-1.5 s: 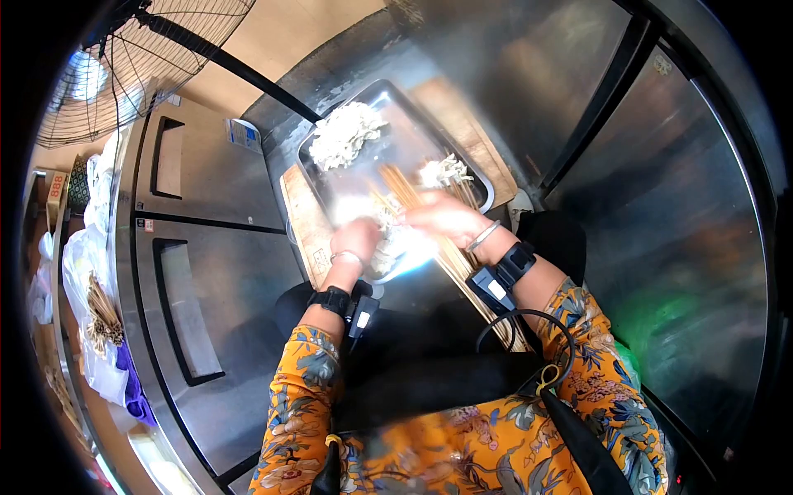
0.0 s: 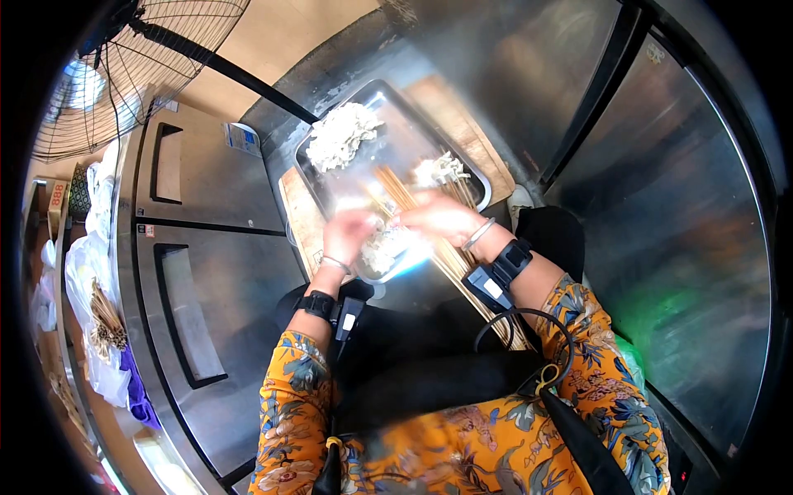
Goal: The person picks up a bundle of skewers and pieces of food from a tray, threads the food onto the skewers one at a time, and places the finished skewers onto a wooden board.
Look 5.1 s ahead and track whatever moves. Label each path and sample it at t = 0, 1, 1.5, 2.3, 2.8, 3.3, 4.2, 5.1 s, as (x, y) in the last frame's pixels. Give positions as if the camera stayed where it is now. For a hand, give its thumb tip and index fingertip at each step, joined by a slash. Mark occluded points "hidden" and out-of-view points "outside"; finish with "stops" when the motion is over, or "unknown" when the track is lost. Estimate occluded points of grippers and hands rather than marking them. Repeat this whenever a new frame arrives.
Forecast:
white food piece: (374, 222) (345, 182) (350, 183) (371, 195) (360, 186) (363, 190) (372, 192) hidden
left hand: (371, 223)/(369, 221) (348, 186)/(349, 182) (355, 187)/(358, 183) (362, 192)/(371, 189) (351, 189)/(353, 182) (355, 190)/(353, 181) (387, 195)/(386, 190) (368, 194)/(371, 193)

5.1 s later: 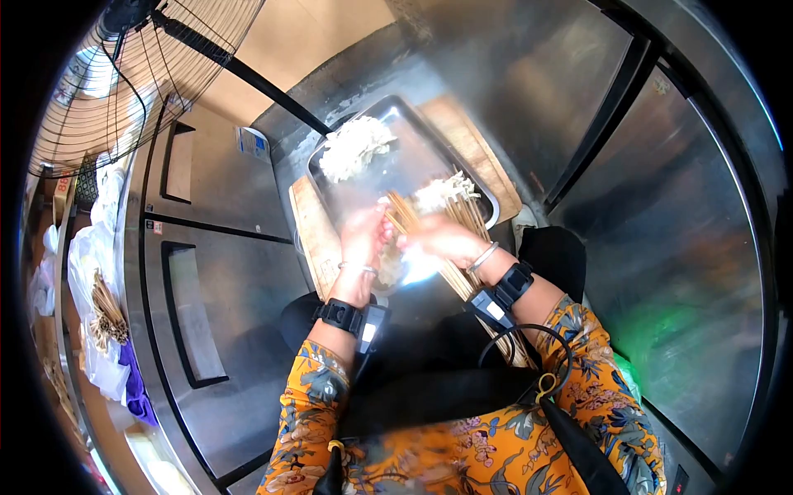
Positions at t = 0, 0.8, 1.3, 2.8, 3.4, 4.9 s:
white food piece: hidden hidden (363, 217) (358, 197) stops
left hand: (381, 208)/(384, 207) (374, 234)/(375, 226) (379, 236)/(379, 237) (359, 200)/(363, 198) (361, 199)/(365, 195) (367, 204)/(368, 199)

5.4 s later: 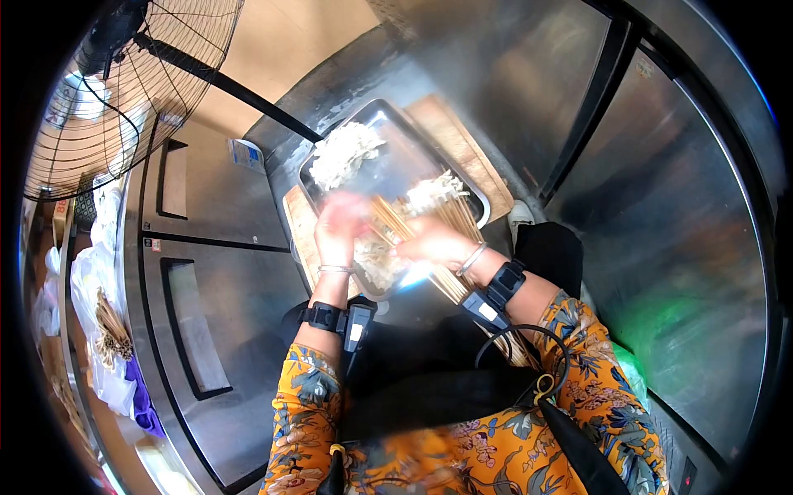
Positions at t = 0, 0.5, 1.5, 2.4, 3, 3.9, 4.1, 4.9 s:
white food piece: (351, 203) (355, 204) (376, 220) hidden hidden hidden hidden hidden
white food piece: hidden hidden hidden hidden hidden (358, 216) (349, 205) (343, 202)
left hand: (352, 204)/(354, 199) (353, 207)/(355, 202) (372, 220)/(374, 216) (370, 210)/(373, 209) (367, 220)/(368, 212) (355, 221)/(358, 214) (345, 207)/(350, 202) (342, 204)/(343, 199)

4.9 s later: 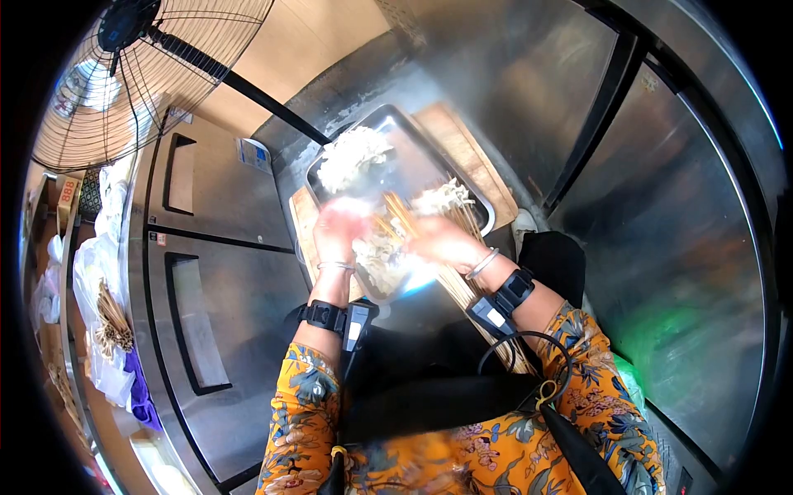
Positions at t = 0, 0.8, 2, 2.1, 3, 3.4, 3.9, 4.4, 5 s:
white food piece: (351, 205) (376, 216) (373, 214) (373, 212) (357, 208) (363, 209) (376, 215) (383, 221) hidden
left hand: (349, 207)/(351, 202) (371, 215)/(373, 208) (373, 217)/(370, 210) (371, 214)/(368, 206) (354, 208)/(351, 200) (361, 210)/(358, 202) (365, 211)/(367, 202) (377, 219)/(385, 215) (394, 215)/(398, 210)

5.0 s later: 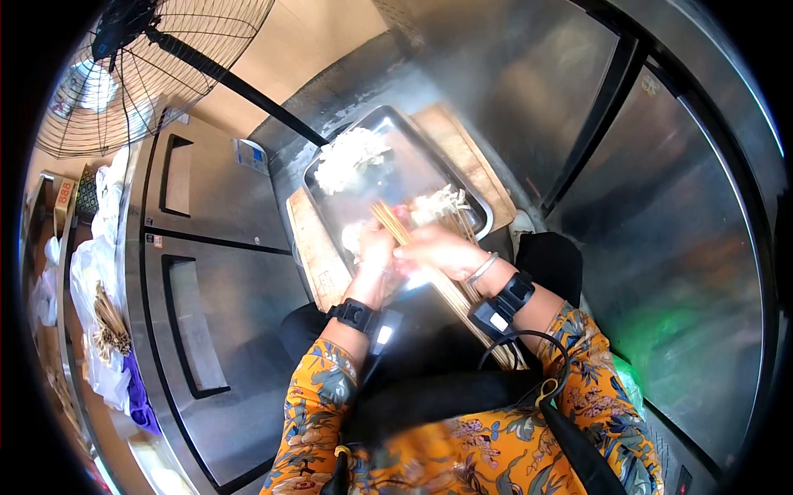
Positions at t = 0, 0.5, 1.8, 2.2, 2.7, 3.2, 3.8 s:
white food piece: hidden hidden hidden hidden (360, 222) (373, 236) (357, 209)
left hand: (393, 216)/(397, 211) (374, 216)/(378, 217) (362, 232)/(364, 224) (369, 264)/(374, 256) (362, 229)/(363, 224) (366, 233)/(367, 227) (355, 208)/(354, 199)
right hand: (400, 250)/(398, 256) (398, 251)/(395, 251) (409, 243)/(407, 242) (407, 245)/(408, 242) (405, 249)/(405, 249) (404, 250)/(403, 248) (405, 253)/(406, 256)

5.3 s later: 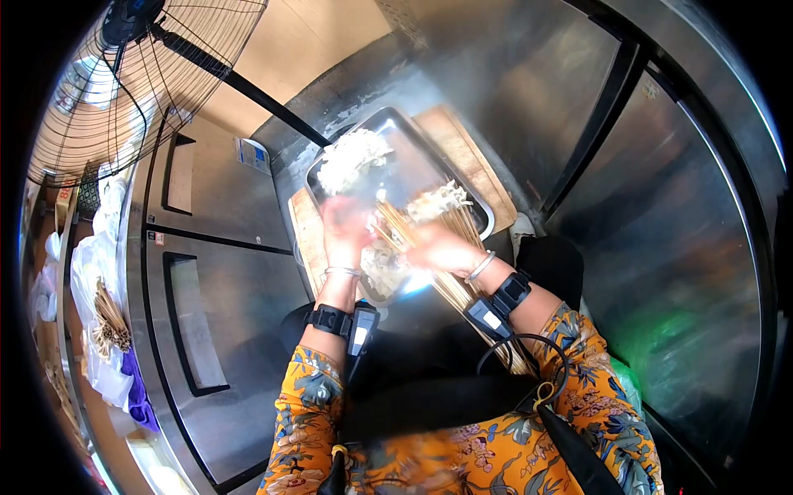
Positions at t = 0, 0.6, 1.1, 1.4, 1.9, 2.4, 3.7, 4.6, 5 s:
white food piece: (365, 219) (374, 228) (373, 227) (373, 225) (384, 226) (387, 221) hidden hidden hidden
left hand: (360, 212)/(351, 203) (369, 224)/(377, 221) (362, 218)/(366, 209) (365, 219)/(364, 211) (379, 228)/(377, 221) (396, 225)/(389, 222) (370, 220)/(371, 222) (369, 228)/(360, 215) (363, 237)/(366, 227)
right hand: (405, 255)/(409, 258) (405, 256)/(412, 261) (405, 254)/(410, 259) (404, 255)/(409, 258) (405, 249)/(407, 252) (401, 238)/(401, 235) (399, 253)/(399, 260) (404, 249)/(402, 246) (405, 254)/(401, 253)

